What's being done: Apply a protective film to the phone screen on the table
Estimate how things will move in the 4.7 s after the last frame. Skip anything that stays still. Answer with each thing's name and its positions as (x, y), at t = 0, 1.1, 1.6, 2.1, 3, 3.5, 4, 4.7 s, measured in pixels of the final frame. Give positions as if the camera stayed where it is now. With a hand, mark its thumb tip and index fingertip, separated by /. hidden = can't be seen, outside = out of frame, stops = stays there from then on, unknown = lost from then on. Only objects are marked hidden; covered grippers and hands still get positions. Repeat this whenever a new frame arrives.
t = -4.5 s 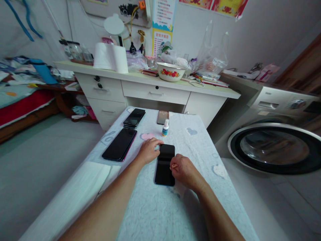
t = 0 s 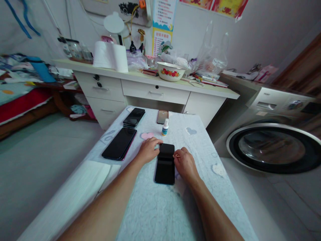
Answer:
small cotton swab: (176, 156) (164, 165) (165, 164) (172, 157) (176, 155) (177, 156) (171, 158) (162, 166)
right hand: (176, 157)/(174, 157) (166, 167)/(163, 168) (167, 165)/(163, 167) (174, 159)/(170, 159) (177, 155)/(174, 156) (178, 155)/(174, 156) (173, 160)/(168, 159) (164, 167)/(161, 169)

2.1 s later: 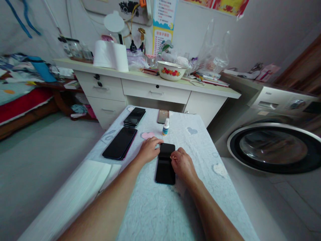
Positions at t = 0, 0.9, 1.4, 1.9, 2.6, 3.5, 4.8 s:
small cotton swab: (173, 157) (177, 155) (178, 155) (172, 158) (162, 166) (173, 155) (175, 153)
right hand: (175, 159)/(171, 159) (178, 155)/(175, 156) (178, 155)/(175, 156) (173, 160)/(169, 159) (165, 167)/(161, 169) (174, 156)/(170, 156) (175, 153)/(173, 153)

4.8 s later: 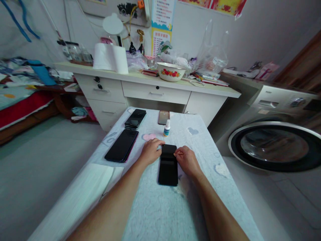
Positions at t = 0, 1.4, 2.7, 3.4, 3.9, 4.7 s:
small cotton swab: (177, 154) (171, 157) (174, 153) (178, 151) (170, 156) (164, 160)
right hand: (177, 154)/(175, 155) (173, 158)/(169, 158) (175, 153)/(171, 154) (178, 151)/(176, 152) (171, 156)/(167, 157) (165, 160)/(162, 162)

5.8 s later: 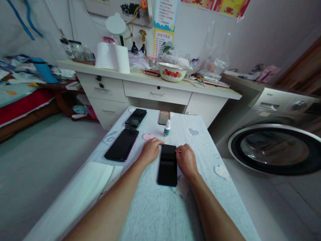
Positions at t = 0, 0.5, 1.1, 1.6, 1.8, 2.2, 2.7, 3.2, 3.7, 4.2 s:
small cotton swab: (179, 151) (173, 153) (164, 159) (165, 156) (169, 154) (175, 151) (175, 151) (169, 155) (167, 155) (174, 152)
right hand: (179, 151)/(176, 152) (174, 153)/(171, 154) (165, 159)/(161, 162) (167, 157)/(163, 157) (171, 155)/(166, 155) (176, 151)/(172, 152) (176, 151)/(172, 152) (171, 156)/(166, 156) (169, 157)/(165, 156) (175, 151)/(171, 152)

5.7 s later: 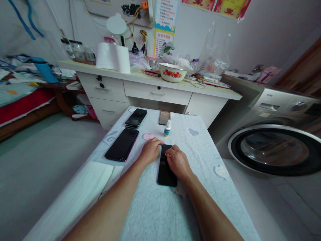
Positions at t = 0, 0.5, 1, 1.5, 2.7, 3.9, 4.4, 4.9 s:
small cotton swab: (168, 155) (166, 155) (173, 151) (176, 150) (174, 150) (164, 157) (166, 154) (174, 150)
right hand: (170, 155)/(165, 156) (168, 156)/(164, 157) (173, 152)/(170, 153) (176, 151)/(173, 151) (174, 149)/(172, 151) (163, 156)/(160, 159) (168, 154)/(164, 154) (175, 150)/(172, 151)

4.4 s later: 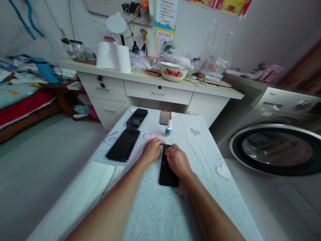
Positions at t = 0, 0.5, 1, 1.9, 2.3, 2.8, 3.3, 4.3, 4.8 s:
small cotton swab: (168, 154) (176, 150) (178, 149) (171, 151) (167, 153) (168, 153) (175, 150) (176, 149) (168, 151)
right hand: (170, 155)/(165, 155) (176, 151)/(173, 151) (179, 149)/(176, 150) (173, 151)/(170, 152) (168, 154)/(165, 155) (170, 153)/(166, 153) (176, 150)/(173, 151) (177, 149)/(174, 150) (169, 151)/(166, 152)

